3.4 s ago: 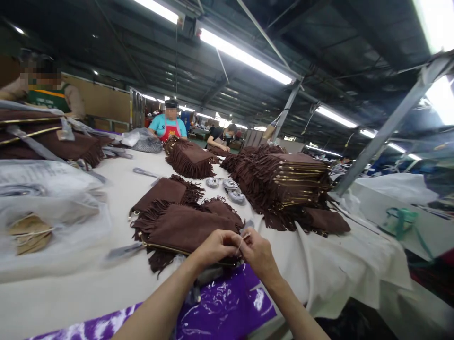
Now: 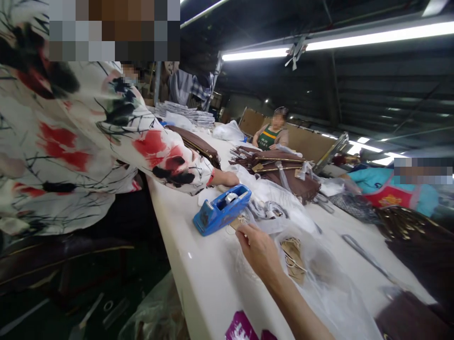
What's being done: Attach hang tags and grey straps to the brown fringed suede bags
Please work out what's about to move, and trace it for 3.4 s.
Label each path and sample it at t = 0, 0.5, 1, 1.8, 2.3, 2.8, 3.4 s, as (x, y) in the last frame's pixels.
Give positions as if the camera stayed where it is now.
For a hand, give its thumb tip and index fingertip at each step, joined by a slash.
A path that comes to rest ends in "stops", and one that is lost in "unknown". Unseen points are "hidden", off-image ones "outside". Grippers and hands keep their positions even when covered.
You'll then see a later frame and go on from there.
brown fringed suede bag: (419, 321) (419, 321) outside hidden hidden hidden hidden
clear plastic tag fastener: (235, 228) (232, 229) outside hidden hidden hidden hidden
right hand: (239, 233)/(238, 239) (235, 228)/(233, 235) outside unknown

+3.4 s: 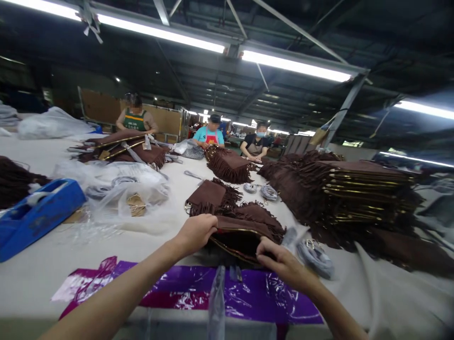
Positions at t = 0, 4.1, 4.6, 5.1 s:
brown fringed suede bag: (243, 238) hidden (232, 231) (240, 232)
coiled grey strap: (315, 257) (335, 260) (330, 219) hidden
left hand: (214, 227)/(215, 230) (338, 247)/(329, 244) (318, 197)/(314, 202) (249, 214)/(249, 218)

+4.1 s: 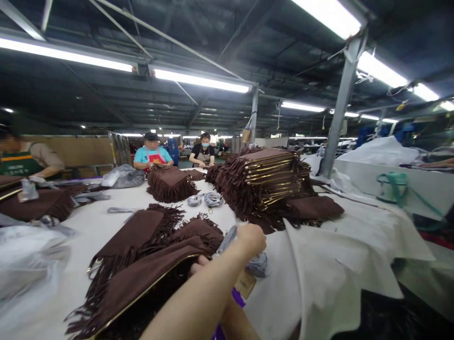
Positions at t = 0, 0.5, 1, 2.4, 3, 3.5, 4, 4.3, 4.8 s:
brown fringed suede bag: hidden (148, 285) (148, 288) (125, 300) (127, 301) (123, 302) (122, 302) (121, 305) (139, 297)
coiled grey strap: (257, 263) (239, 222) hidden (139, 285) (139, 286) (143, 286) (145, 287) (145, 289) (142, 297)
clear plastic tag fastener: hidden hidden hidden (186, 259) (193, 264) (195, 265) hidden hidden hidden
left hand: (262, 242)/(258, 241) (232, 199)/(233, 205) (161, 253)/(161, 259) (183, 259)/(188, 263) (186, 266)/(187, 278) (190, 268)/(192, 281) (190, 269)/(188, 281) (189, 270)/(185, 283) (152, 257)/(159, 260)

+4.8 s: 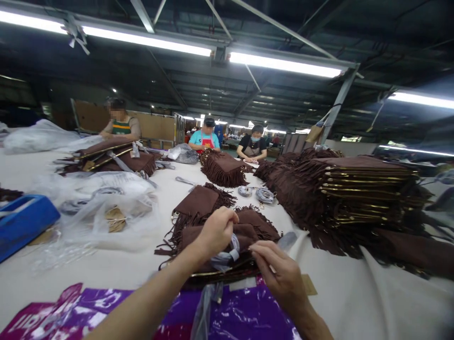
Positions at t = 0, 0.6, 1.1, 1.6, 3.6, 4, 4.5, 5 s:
brown fringed suede bag: (223, 250) (215, 251) (219, 244) (214, 248) (101, 150) stops
coiled grey strap: (226, 251) (230, 264) hidden hidden hidden hidden hidden hidden
brown fringed suede bag: (257, 222) (257, 222) (257, 222) (257, 222) (257, 222) (240, 230) (226, 258) (223, 253)
brown fringed suede bag: (199, 202) (199, 202) (199, 202) (199, 202) (199, 202) (198, 199) (220, 222) (220, 222)
brown fringed suede bag: hidden hidden hidden hidden hidden (191, 224) (169, 244) (159, 259)
left hand: (233, 225)/(238, 229) (202, 247)/(203, 249) (196, 254)/(199, 256) (154, 300)/(171, 289) (188, 206)/(193, 205) (198, 220)/(203, 218) (167, 251)/(175, 250) (231, 283)/(230, 266)
right hand: (254, 253)/(247, 248) (248, 286)/(241, 290) (227, 258)/(219, 254) (158, 329)/(159, 314) (256, 254)/(250, 250) (247, 245)/(242, 247) (234, 268)/(237, 267) (245, 276)/(236, 267)

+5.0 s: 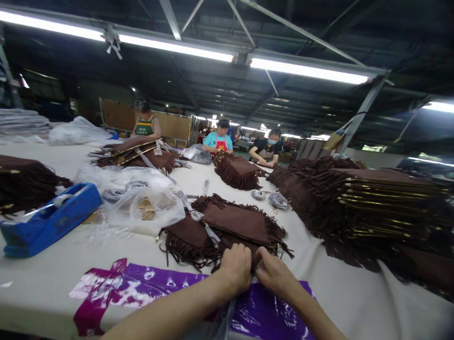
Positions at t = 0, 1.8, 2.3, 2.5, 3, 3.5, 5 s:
brown fringed suede bag: (241, 250) (206, 217) (210, 219) (210, 221) (212, 227) stops
brown fringed suede bag: (238, 221) hidden hidden hidden hidden hidden (227, 197)
brown paper hang tag: hidden hidden (148, 217) (147, 215) (164, 190) (233, 212) hidden
left hand: (250, 276)/(249, 261) (139, 215)/(146, 214) (143, 209)/(146, 212) (143, 208)/(146, 210) (156, 193)/(163, 196) (202, 232)/(200, 237) (245, 203)/(244, 202)
right hand: (263, 272)/(255, 264) (200, 238)/(196, 243) (201, 241)/(197, 246) unknown

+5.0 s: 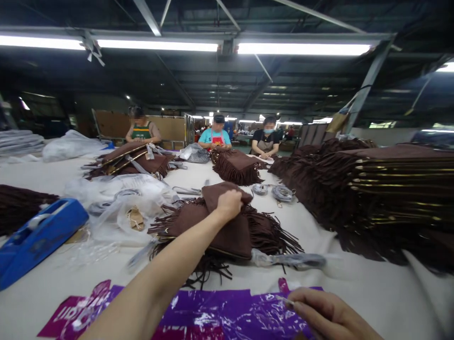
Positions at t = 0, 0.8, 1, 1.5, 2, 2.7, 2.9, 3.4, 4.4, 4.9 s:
brown fringed suede bag: (209, 230) (200, 228) (202, 227) (197, 226) (197, 227) (197, 226) (196, 226) stops
brown fringed suede bag: (223, 196) (226, 206) stops
brown paper hang tag: hidden hidden hidden hidden hidden (282, 270) (280, 264) (266, 255) (266, 259) (260, 257)
left hand: (241, 203)/(239, 201) (244, 247)/(247, 247) (239, 239)/(251, 237) (236, 233)/(246, 232) (241, 234)/(245, 238) (238, 236)/(243, 234) (238, 236)/(243, 232) (237, 235)/(241, 233) (239, 236)/(240, 240) (231, 217)/(232, 220)
right hand: (290, 304)/(286, 319) (260, 260)/(252, 262) (261, 250)/(255, 249) (250, 242)/(239, 239) (250, 246)/(248, 254) (251, 231)/(248, 236) (249, 229)/(246, 233) (246, 231)/(243, 237) (242, 234)/(243, 242) (237, 227)/(240, 234)

